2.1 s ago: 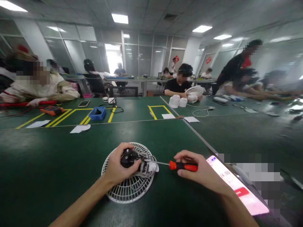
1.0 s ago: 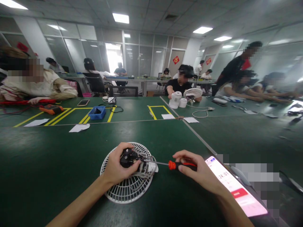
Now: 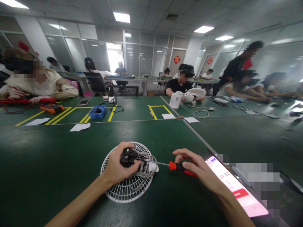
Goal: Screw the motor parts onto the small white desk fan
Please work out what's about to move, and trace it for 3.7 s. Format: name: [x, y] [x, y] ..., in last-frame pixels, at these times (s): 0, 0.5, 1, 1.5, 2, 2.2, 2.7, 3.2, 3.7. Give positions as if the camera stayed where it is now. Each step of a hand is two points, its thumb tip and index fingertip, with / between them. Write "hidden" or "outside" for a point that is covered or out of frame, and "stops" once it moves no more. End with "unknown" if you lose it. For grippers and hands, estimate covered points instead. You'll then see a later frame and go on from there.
red and black screwdriver: [173, 166] [173, 166] [173, 166] [174, 166] [173, 166] [174, 166] [174, 165] [181, 150] [174, 161]
right hand: [181, 162]/[173, 155] [182, 164]/[175, 156] [181, 168]/[173, 157] [181, 164]/[174, 157] [184, 173]/[175, 161] [184, 172]/[175, 160] [182, 165]/[176, 157] [192, 145]/[197, 137] [164, 156]/[165, 147]

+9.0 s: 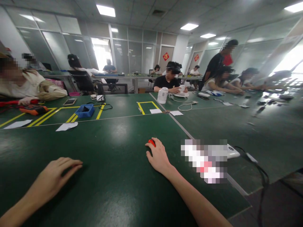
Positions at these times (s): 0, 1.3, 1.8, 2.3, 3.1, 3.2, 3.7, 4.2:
red and black screwdriver: [154, 147] [154, 147] [159, 156] stops
right hand: [149, 152]/[146, 146] [148, 151]/[145, 147] [131, 167]/[130, 153] [130, 165]/[133, 151] [140, 167]/[140, 169] [141, 167]/[141, 169] [131, 169]/[125, 167] [132, 166]/[130, 168]

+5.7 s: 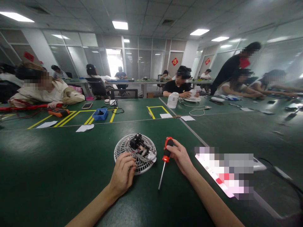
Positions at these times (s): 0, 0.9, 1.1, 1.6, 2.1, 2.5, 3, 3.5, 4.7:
red and black screwdriver: [166, 159] [161, 151] [161, 151] [161, 150] [157, 164] [163, 161] [174, 162] [175, 159] [173, 160]
small metal screw: hidden [135, 163] [135, 162] [134, 161] [129, 156] hidden hidden hidden hidden
left hand: [132, 165]/[135, 165] [131, 164]/[132, 163] [131, 164]/[132, 163] [130, 162]/[132, 161] [123, 160]/[127, 158] [130, 153]/[134, 151] [138, 161]/[140, 153] [139, 153]/[140, 147] [140, 149]/[140, 146]
right hand: [166, 146]/[165, 139] [168, 145]/[170, 142] [168, 145]/[170, 142] [167, 144]/[171, 142] [162, 159]/[162, 164] [165, 162]/[166, 163] [175, 157]/[178, 168] [174, 152]/[178, 165] [173, 153]/[176, 166]

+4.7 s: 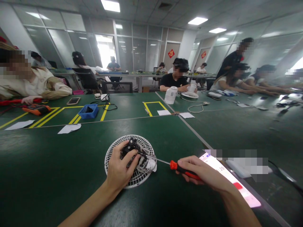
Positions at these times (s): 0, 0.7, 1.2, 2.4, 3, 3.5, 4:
right hand: [175, 160]/[178, 174] [173, 168]/[179, 172] [172, 174]/[176, 170] [172, 168]/[177, 169] [171, 179]/[178, 168] [168, 175]/[174, 169] [169, 174]/[172, 163]

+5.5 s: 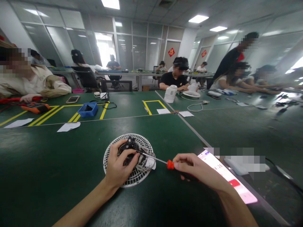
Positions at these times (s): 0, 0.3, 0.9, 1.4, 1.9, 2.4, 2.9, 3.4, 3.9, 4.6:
red and black screwdriver: [170, 165] [171, 166] [170, 165] [170, 167] [170, 164] [170, 165] [170, 165] [172, 160] [171, 161] [170, 158]
left hand: [135, 153]/[134, 151] [135, 153]/[134, 150] [135, 153]/[134, 151] [135, 153]/[135, 151] [135, 153]/[134, 151] [135, 153]/[134, 151] [135, 153]/[134, 151] [134, 153]/[134, 151] [133, 152]/[130, 138] [136, 151]/[132, 139]
right hand: [170, 165]/[174, 169] [171, 159]/[169, 168] [169, 168]/[172, 167] [170, 158]/[171, 172] [170, 168]/[174, 166] [171, 164]/[168, 162] [172, 162]/[174, 162] [180, 150]/[177, 150] [179, 146]/[174, 154] [175, 153]/[174, 152]

